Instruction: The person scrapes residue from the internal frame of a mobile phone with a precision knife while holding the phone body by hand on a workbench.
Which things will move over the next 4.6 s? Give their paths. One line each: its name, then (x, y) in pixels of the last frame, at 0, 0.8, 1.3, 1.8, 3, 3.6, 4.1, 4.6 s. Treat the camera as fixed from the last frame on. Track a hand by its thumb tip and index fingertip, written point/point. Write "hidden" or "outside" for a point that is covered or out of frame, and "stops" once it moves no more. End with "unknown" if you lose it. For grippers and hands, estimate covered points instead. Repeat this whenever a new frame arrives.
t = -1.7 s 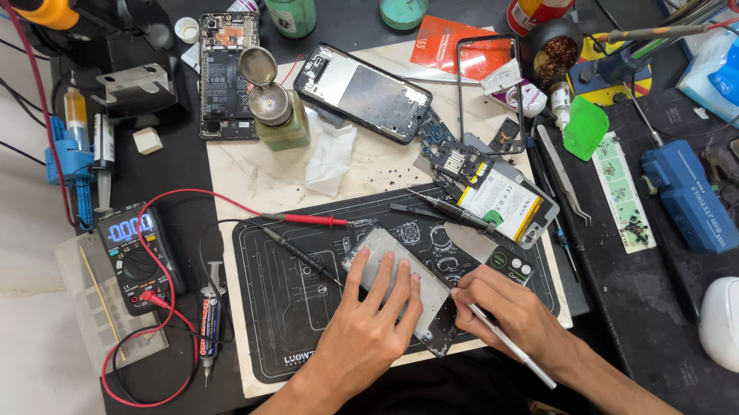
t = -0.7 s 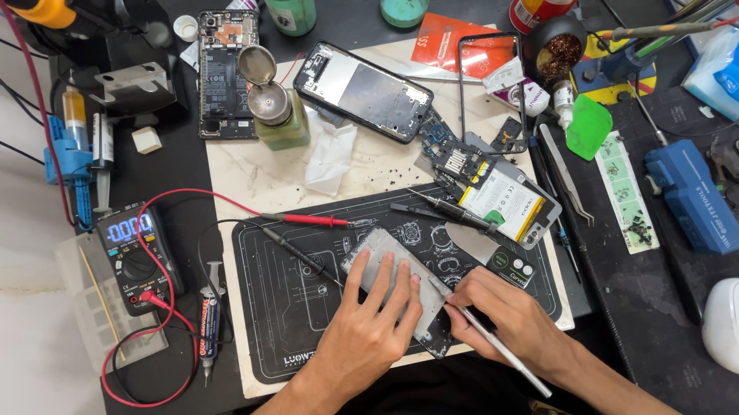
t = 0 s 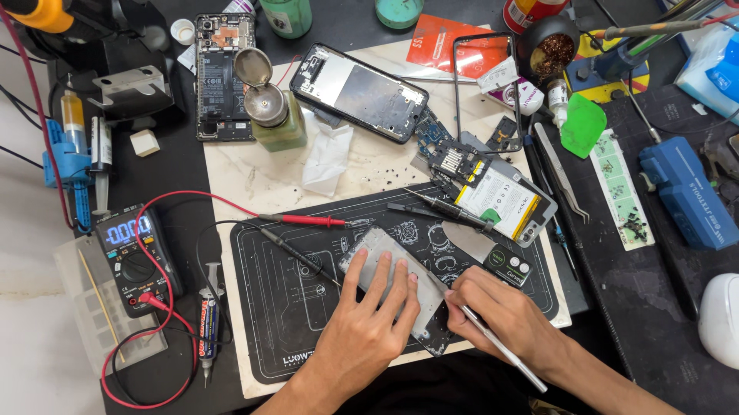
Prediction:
silver precision knife: (491, 338) (490, 339) (488, 340) (487, 339) (487, 336) (485, 336) (474, 329) (474, 329)
right hand: (449, 312)/(459, 302) (451, 311)/(457, 299) (449, 310)/(454, 299) (447, 310)/(456, 301) (447, 306)/(453, 293) (445, 309)/(451, 296) (437, 299)/(446, 293) (437, 301)/(448, 293)

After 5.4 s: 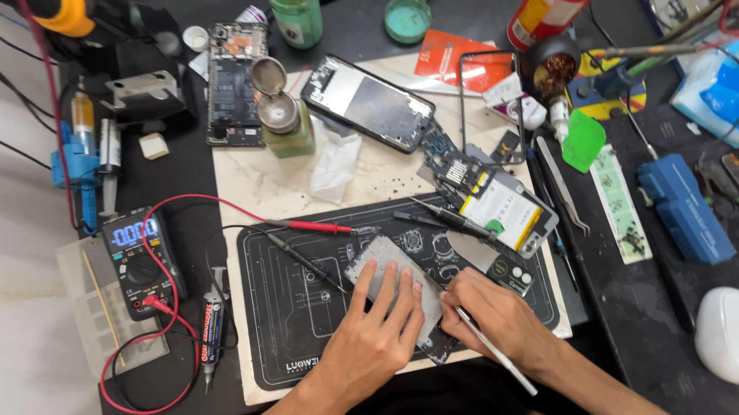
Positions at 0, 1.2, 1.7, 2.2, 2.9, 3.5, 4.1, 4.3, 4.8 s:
silver precision knife: (483, 339) (471, 328) (472, 330) (468, 323) (483, 324) (479, 326) (473, 326) (468, 319) (474, 322)

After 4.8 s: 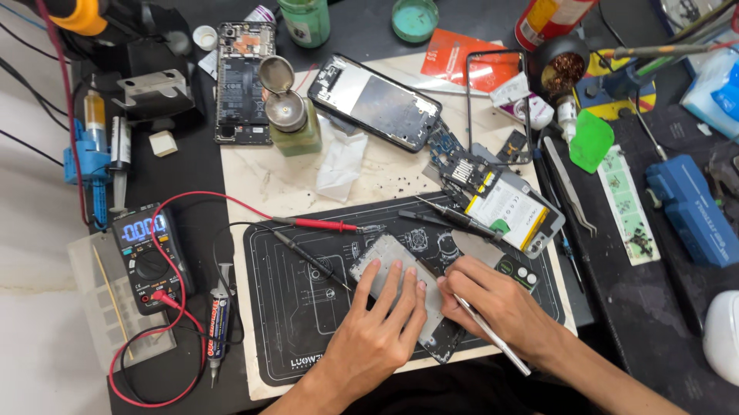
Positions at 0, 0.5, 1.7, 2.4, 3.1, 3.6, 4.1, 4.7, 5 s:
silver precision knife: (478, 320) (470, 312) (488, 340) (487, 338) (481, 331) stops
phone body with grey metal inner frame: (412, 299) (412, 298) (424, 320) stops
left hand: (410, 317)/(417, 286) (408, 319)/(416, 286) (421, 340)/(430, 306) stops
right hand: (440, 296)/(447, 288) (437, 293)/(443, 284) (448, 317)/(461, 308) (447, 317)/(459, 306) (444, 311)/(456, 299) (441, 308)/(453, 298) stops

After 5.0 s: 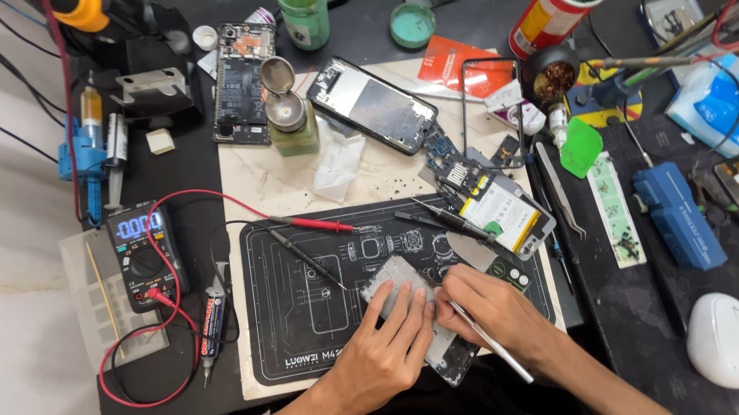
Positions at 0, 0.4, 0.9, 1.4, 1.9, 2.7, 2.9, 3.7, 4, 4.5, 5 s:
silver precision knife: (477, 330) (472, 318) (470, 316) (473, 326) (470, 321) (468, 318) (463, 316) (462, 314) (468, 310) (476, 335) (473, 337)
right hand: (437, 311)/(450, 300) (439, 308)/(447, 295) (434, 302)/(442, 289) (434, 310)/(444, 295) (431, 305)/(442, 293) (429, 301)/(442, 289) (428, 300)/(439, 288) (425, 298)/(437, 286) (426, 300)/(432, 282) (442, 316)/(446, 303) (437, 316)/(443, 300)

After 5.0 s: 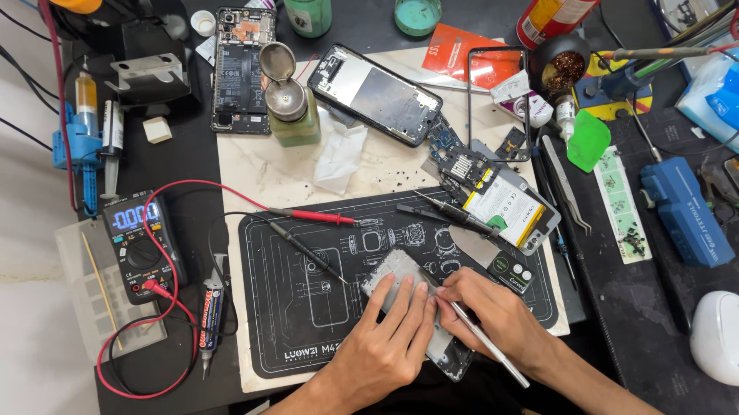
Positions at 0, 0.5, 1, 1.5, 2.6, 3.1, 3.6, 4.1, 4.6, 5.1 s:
silver precision knife: (476, 332) (476, 330) (467, 322) (477, 332) (476, 331) (476, 329) (475, 330) (464, 317) (469, 324) (481, 336)

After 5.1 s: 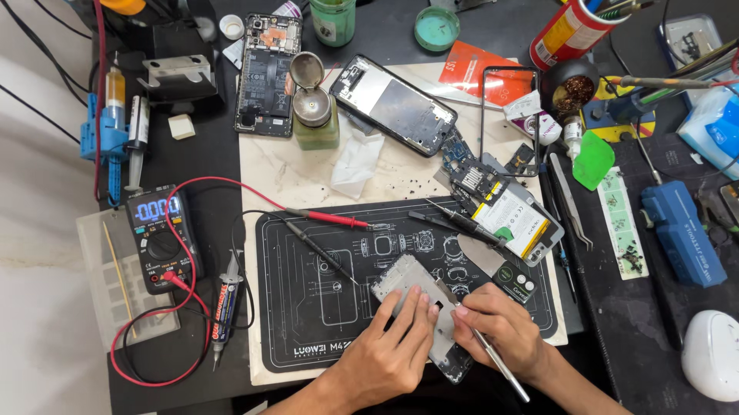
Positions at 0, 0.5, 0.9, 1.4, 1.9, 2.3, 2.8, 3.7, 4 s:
silver precision knife: (485, 345) (477, 331) (476, 329) (472, 327) (467, 322) (473, 326) (469, 322) (473, 325) (486, 313)
right hand: (452, 315)/(463, 307) (444, 309)/(451, 297) (444, 308)/(452, 296) (439, 307)/(447, 294) (438, 305)/(448, 291) (437, 303)/(446, 290) (436, 303)/(445, 287) (437, 300)/(445, 287) (447, 290)/(451, 276)

